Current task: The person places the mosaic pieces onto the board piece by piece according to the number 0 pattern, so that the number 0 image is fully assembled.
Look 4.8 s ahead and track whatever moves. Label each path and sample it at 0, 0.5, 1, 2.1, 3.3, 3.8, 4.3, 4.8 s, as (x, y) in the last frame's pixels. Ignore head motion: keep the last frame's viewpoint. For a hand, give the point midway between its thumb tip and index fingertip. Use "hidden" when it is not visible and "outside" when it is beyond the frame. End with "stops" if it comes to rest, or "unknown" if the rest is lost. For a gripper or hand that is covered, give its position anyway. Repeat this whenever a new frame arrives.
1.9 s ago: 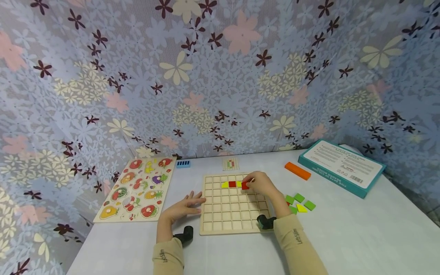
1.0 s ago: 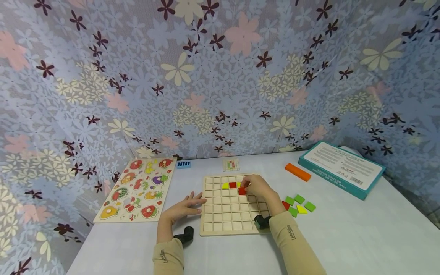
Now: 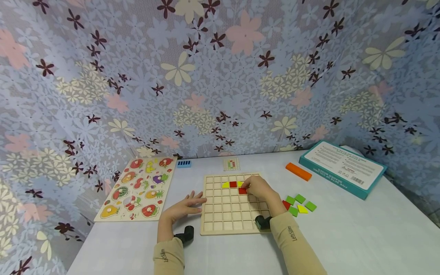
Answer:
red square tile: (286, 205) (286, 205) (286, 205) (286, 205) (284, 197) (280, 193) (273, 191) (265, 190)
right hand: (250, 188) (252, 189) (262, 189) (287, 201) (286, 196) (282, 191) (277, 189) (270, 188)

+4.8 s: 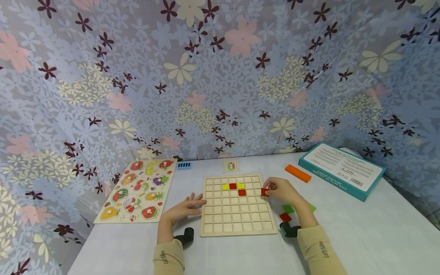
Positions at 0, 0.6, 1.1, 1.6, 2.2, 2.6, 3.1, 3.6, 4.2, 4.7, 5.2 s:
red square tile: (265, 192) (254, 191) (248, 193) (244, 197) stops
right hand: (270, 189) (258, 189) (252, 191) (249, 194) (250, 196) (250, 196) (251, 197) (253, 194) (266, 197) (276, 203) (284, 213)

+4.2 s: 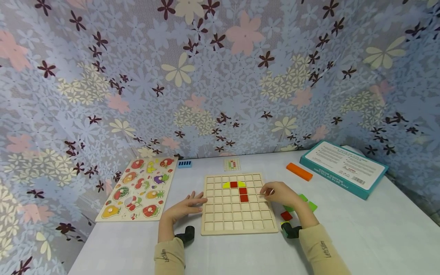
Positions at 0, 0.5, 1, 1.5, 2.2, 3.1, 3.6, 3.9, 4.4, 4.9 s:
red square tile: (287, 216) (287, 216) (287, 216) (284, 215) (280, 206) (270, 197) (262, 197) (258, 197) (251, 199) (247, 204)
right hand: (267, 196) (277, 202) (285, 211) (288, 214) (283, 206) (272, 196) (266, 196) (262, 195) (255, 196) (252, 199)

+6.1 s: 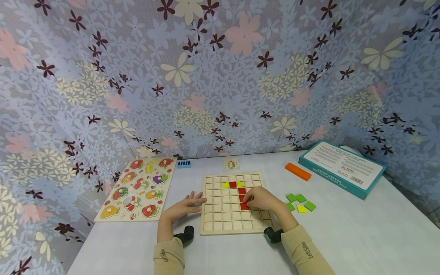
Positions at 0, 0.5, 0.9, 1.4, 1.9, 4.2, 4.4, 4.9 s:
yellow quarter-circle tile: (284, 225) (284, 225) (284, 225) (284, 225) (283, 225) (247, 209) (246, 213) (244, 215)
right hand: (251, 203) (254, 200) (262, 203) (273, 209) (285, 221) (253, 207) (251, 210) (251, 212)

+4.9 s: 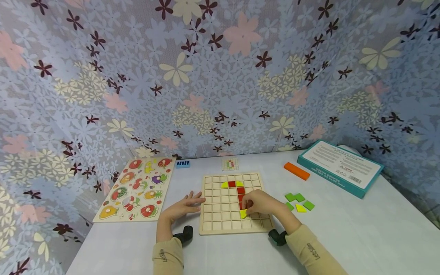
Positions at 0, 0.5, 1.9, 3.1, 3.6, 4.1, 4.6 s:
green square tile: hidden hidden (288, 210) (286, 206) (287, 204) (284, 201) (275, 199)
right hand: (250, 211) (249, 211) (276, 203) (290, 206) (290, 203) (287, 200) (280, 197)

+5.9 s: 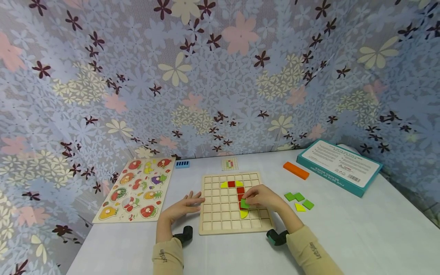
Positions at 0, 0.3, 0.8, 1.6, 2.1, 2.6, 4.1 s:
green square tile: (245, 204) (239, 207) (235, 213) stops
right hand: (249, 199) (244, 203) (240, 207) (241, 208) (248, 206) (261, 204) (301, 208)

